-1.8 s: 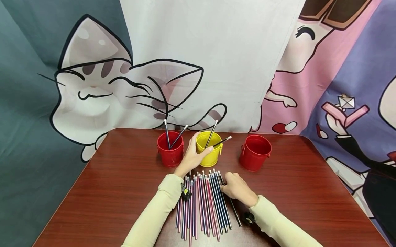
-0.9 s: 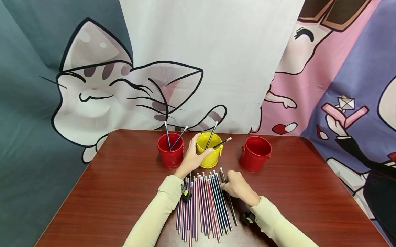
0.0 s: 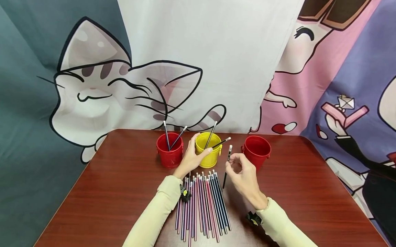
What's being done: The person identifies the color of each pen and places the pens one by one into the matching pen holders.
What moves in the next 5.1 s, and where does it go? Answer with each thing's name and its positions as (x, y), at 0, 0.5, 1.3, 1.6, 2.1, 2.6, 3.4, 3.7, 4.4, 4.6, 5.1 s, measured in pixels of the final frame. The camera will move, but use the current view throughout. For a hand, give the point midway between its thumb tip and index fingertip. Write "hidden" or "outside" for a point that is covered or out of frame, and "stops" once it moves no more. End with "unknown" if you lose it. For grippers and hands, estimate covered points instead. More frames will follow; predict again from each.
black striped pencil: (226, 167) (225, 155) (218, 130) (212, 133) (209, 137) (207, 141) (202, 136) stops
right hand: (228, 163) (227, 152) (220, 122) (215, 124) (209, 137) (209, 141) (218, 140) (219, 153) (220, 186) stops

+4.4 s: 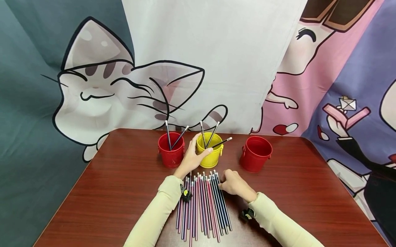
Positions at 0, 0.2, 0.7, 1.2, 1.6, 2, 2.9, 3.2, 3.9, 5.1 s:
black striped pencil: (224, 201) (224, 202) (232, 200) (230, 196) (225, 173) (224, 149) (218, 135) (213, 138) (210, 139) (205, 136)
right hand: (222, 186) (223, 186) (224, 186) (222, 180) (224, 159) (225, 140) (220, 128) (217, 135) (215, 137) (218, 179)

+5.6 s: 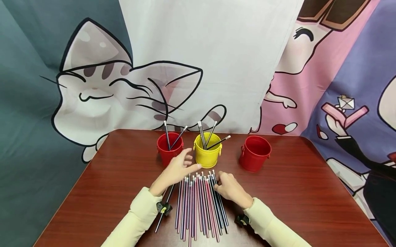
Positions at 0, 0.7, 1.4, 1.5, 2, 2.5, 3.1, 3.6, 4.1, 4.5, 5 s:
blue striped pencil: (221, 199) (223, 200) (224, 201) (224, 199) (213, 171) (194, 136) (176, 131) (173, 139) (174, 141) (170, 134) (170, 134)
left hand: (195, 157) (164, 139) (171, 141) stops
right hand: (217, 186) (219, 189) (219, 188) (218, 186) (213, 164) (193, 130) (174, 128) (173, 141) (174, 144) (182, 145) (194, 166)

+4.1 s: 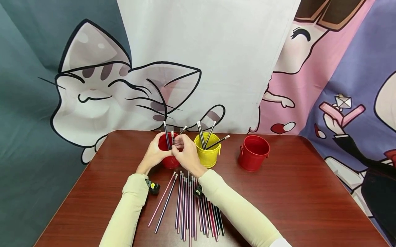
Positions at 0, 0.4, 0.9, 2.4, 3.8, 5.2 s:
black striped pencil: (220, 217) (220, 217) (220, 217) (225, 207) (225, 201) (216, 126)
left hand: (169, 142) (171, 142) (170, 142) (170, 141) (185, 138) (204, 142)
right hand: (173, 144) (182, 145) (194, 166) (219, 191) (220, 183) (220, 115)

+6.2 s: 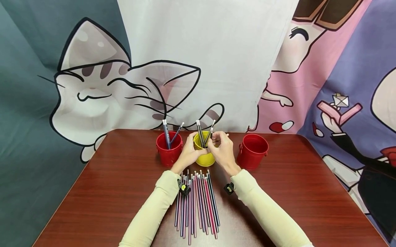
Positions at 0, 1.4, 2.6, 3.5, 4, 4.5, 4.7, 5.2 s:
blue striped pencil: (214, 199) (214, 199) (220, 199) (205, 164) (183, 129) (175, 132) (174, 135) (174, 138)
left hand: (204, 141) (197, 142) (167, 140) stops
right hand: (211, 138) (212, 172) (217, 189) (203, 154) (182, 124) (175, 128) (173, 134) (173, 138)

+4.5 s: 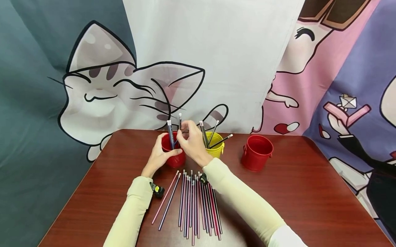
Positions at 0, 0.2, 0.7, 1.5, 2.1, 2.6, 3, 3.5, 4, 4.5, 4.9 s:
left hand: (173, 142) (172, 142) (172, 141) (172, 142) (171, 141) (172, 141) (170, 141) (196, 161) (214, 192) (213, 195) (214, 195)
right hand: (179, 129) (177, 134) (177, 138) (212, 161) (215, 139) (206, 140) stops

